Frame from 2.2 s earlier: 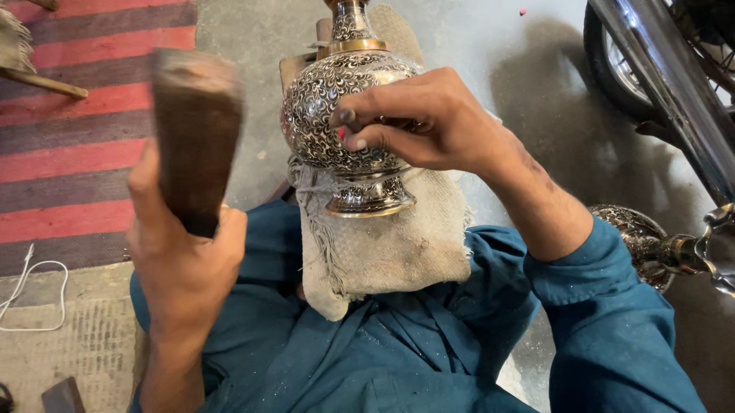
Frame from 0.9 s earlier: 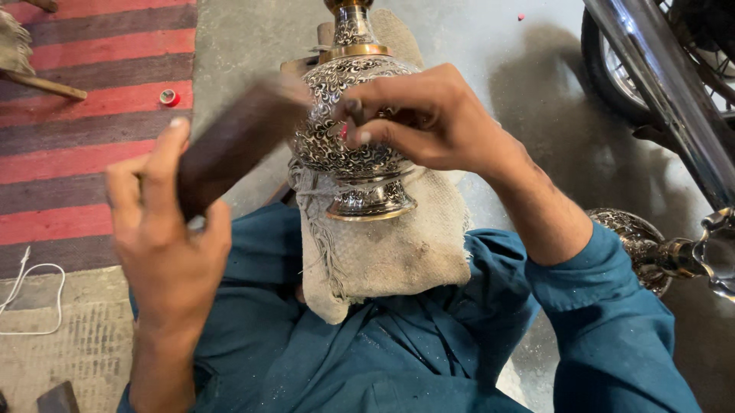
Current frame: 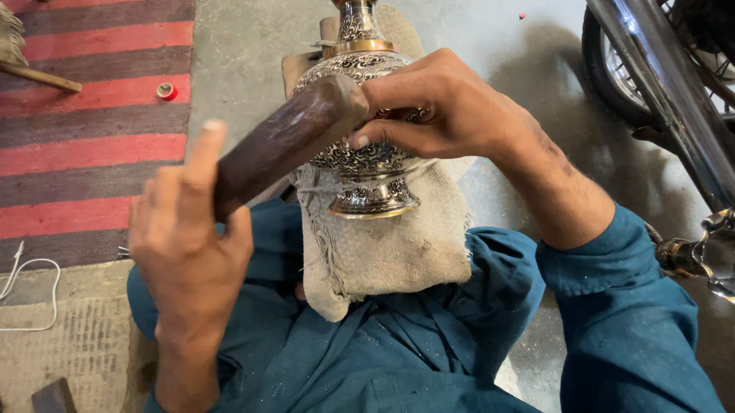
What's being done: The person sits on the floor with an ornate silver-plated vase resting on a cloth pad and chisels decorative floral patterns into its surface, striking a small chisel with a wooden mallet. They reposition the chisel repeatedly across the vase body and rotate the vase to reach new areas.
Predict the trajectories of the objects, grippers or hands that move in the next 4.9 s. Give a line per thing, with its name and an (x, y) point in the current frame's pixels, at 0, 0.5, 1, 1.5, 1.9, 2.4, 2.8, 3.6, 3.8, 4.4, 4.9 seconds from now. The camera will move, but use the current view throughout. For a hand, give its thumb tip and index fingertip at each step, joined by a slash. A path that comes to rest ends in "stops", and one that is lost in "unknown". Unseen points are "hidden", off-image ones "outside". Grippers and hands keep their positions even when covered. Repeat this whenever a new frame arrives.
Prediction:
dark wooden mallet: (270, 149) (220, 150) (180, 143) (255, 146) (193, 144) (237, 168) (223, 155) (196, 244) (234, 248) (221, 177) (277, 39)
small metal chisel: (349, 114) (344, 118) (342, 117) (341, 114) (341, 112) (356, 112) (357, 119) (463, 32) (436, 78) (399, 93) (391, 97)
left hand: (218, 201)/(207, 137) (216, 193)/(198, 126) (214, 183)/(151, 126) (213, 181)/(190, 112) (212, 190)/(163, 127) (244, 225)/(207, 167) (246, 214)/(194, 157) (280, 256)/(220, 224) (308, 252)/(269, 225) (255, 221)/(223, 189) (215, 131)/outside
right hand: (369, 144)/(357, 123) (359, 142)/(341, 111) (359, 144)/(334, 104) (358, 145)/(342, 120) (359, 140)/(338, 107) (365, 141)/(349, 105) (363, 142)/(349, 112) (436, 70)/(435, 35) (415, 105)/(417, 68) (385, 111)/(389, 85) (378, 116)/(379, 87)

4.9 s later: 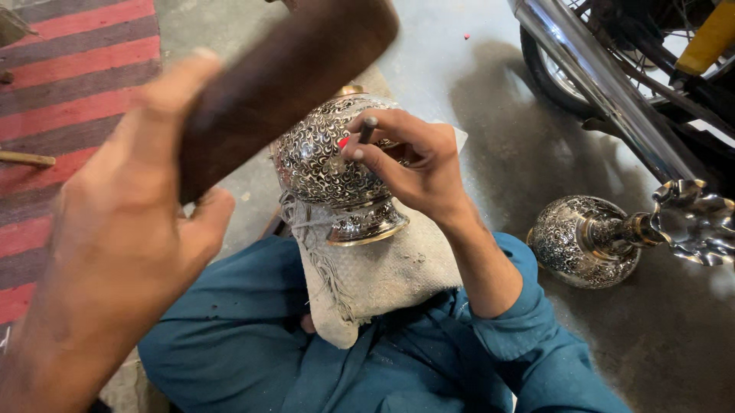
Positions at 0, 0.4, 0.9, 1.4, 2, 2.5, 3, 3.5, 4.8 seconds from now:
dark wooden mallet: (264, 103) (273, 105) (235, 135) (253, 101) (221, 100) (205, 89) (199, 146) (221, 256) (259, 126)
small metal chisel: (366, 132) (365, 132) (363, 139) (359, 134) (353, 135) (348, 136) (395, 96) (358, 134) (359, 137)
left hand: (217, 190)/(210, 69) (188, 169)/(206, 79) (183, 166)/(201, 80) (195, 176)/(200, 82) (194, 156)/(175, 56) (183, 172)/(188, 82) (178, 212)/(154, 141) (264, 293)/(236, 270) (183, 167)/(203, 93)
right hand: (358, 149)/(355, 124) (356, 149)/(353, 124) (354, 149)/(348, 129) (356, 149)/(346, 123) (350, 150)/(339, 124) (343, 154)/(332, 128) (384, 112)/(375, 85) (356, 159)/(344, 126) (356, 151)/(348, 127)

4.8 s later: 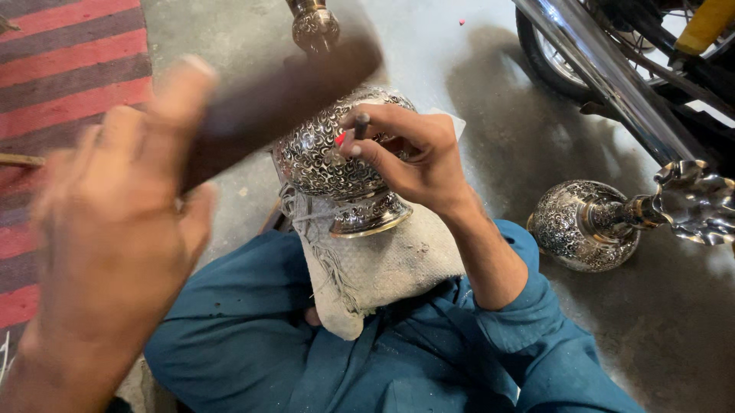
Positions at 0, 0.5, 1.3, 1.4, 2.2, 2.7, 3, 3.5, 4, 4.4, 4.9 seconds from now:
dark wooden mallet: (258, 120) (234, 134) (254, 120) (242, 133) (215, 115) (236, 275) (246, 260) (221, 245) (248, 248) (284, 205) (240, 206)
small metal chisel: (359, 128) (357, 130) (354, 129) (355, 128) (360, 118) (422, 100) (380, 130) (375, 141) (388, 154) hidden hidden
left hand: (182, 164)/(200, 88) (163, 146)/(189, 83) (196, 175)/(189, 64) (178, 157)/(200, 73) (170, 165)/(169, 75) (306, 270)/(283, 259) (308, 266)/(283, 251) (277, 279)/(246, 261) (282, 283)/(237, 251) (235, 238)/(220, 194) (220, 222)/(243, 168)
right hand: (356, 143)/(348, 118) (352, 147)/(343, 126) (350, 144)/(350, 122) (348, 147)/(345, 130) (357, 137)/(350, 109) (407, 123)/(406, 96) (373, 154)/(363, 131) (361, 155)/(359, 133) (373, 159)/(371, 142) (379, 153)/(384, 134) (375, 151)/(382, 139)

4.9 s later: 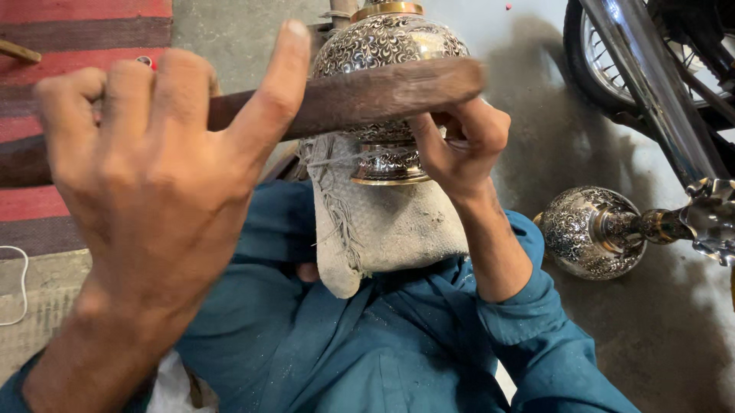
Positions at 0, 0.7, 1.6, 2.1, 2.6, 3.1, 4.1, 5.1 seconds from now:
dark wooden mallet: (264, 112) (241, 97) (243, 105) (292, 104) (222, 187) (271, 135) (294, 73) (292, 80)
small metal chisel: hidden hidden hidden hidden (458, 83) (431, 94) (406, 101) (413, 81)
left hand: (236, 129)/(279, 63) (181, 108)/(237, 50) (175, 114)/(230, 59) (200, 114)/(222, 43) (301, 208)/(284, 181) (256, 184)/(233, 123) (222, 117)/(221, 26) (255, 153)/(236, 41)
right hand: (409, 104)/(419, 93) (405, 106)/(409, 89) (413, 105)/(409, 98) (413, 106)/(409, 106) (435, 88)/(446, 62) (408, 99)/(420, 74) (399, 103)/(394, 83) (399, 95)/(396, 68)

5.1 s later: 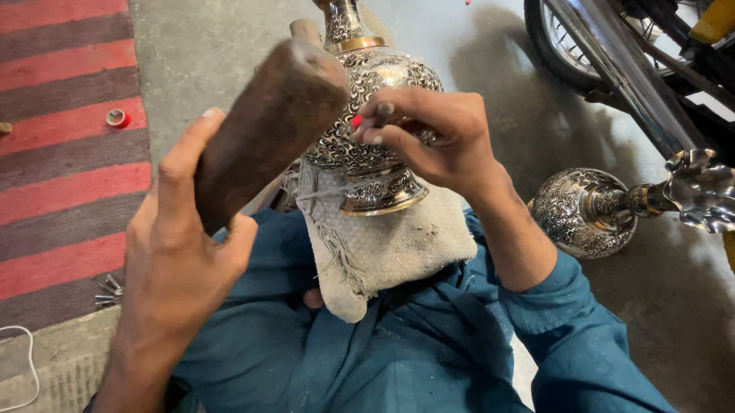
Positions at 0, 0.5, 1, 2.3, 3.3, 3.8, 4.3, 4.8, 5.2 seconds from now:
dark wooden mallet: (264, 138) (280, 131) (247, 158) (215, 145) (221, 231) (194, 171) (232, 142) (232, 116) (221, 123)
small metal chisel: (382, 115) (375, 127) hidden (353, 128) (373, 109) (361, 113) (361, 126) (362, 115) (355, 101)
left hand: (240, 209)/(203, 119) (215, 194)/(195, 93) (178, 174)/(205, 113) (151, 178)/(168, 88) (294, 240)/(271, 220) (243, 221)/(197, 183) (181, 179)/(187, 97) (179, 158)/(162, 74) (222, 191)/(171, 112)
right hand: (371, 130)/(364, 106) (363, 141)/(359, 126) (366, 144)/(360, 130) (351, 148)/(339, 126) (364, 134)/(356, 104) (359, 136)/(351, 105) (354, 144)/(350, 128) (361, 135)/(350, 104) (351, 130)/(340, 96)

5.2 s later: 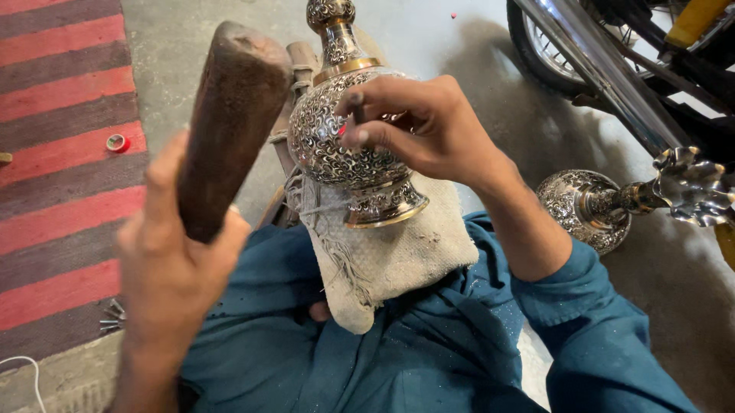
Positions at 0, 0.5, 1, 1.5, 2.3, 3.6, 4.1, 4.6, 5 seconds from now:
dark wooden mallet: (230, 135) (262, 122) (271, 121) (256, 109) (224, 115) (238, 141) (175, 122) (244, 137) (170, 99)
small metal chisel: (357, 109) (353, 111) (353, 122) (350, 119) (345, 118) (337, 114) (341, 109) (343, 118) (343, 105)
left hand: (231, 202)/(183, 126) (239, 199)/(202, 116) (210, 166)/(190, 85) (196, 159)/(173, 80) (224, 186)/(179, 96) (207, 200)/(185, 115) (215, 201)/(171, 150) (199, 184)/(188, 104) (198, 184)/(142, 111)
right hand: (354, 136)/(343, 105) (356, 136)/(343, 101) (356, 148)/(351, 128) (353, 143)/(339, 119) (354, 140)/(337, 113) (354, 139)/(331, 111) (348, 134)/(330, 97) (350, 139)/(336, 114) (349, 135)/(336, 99)

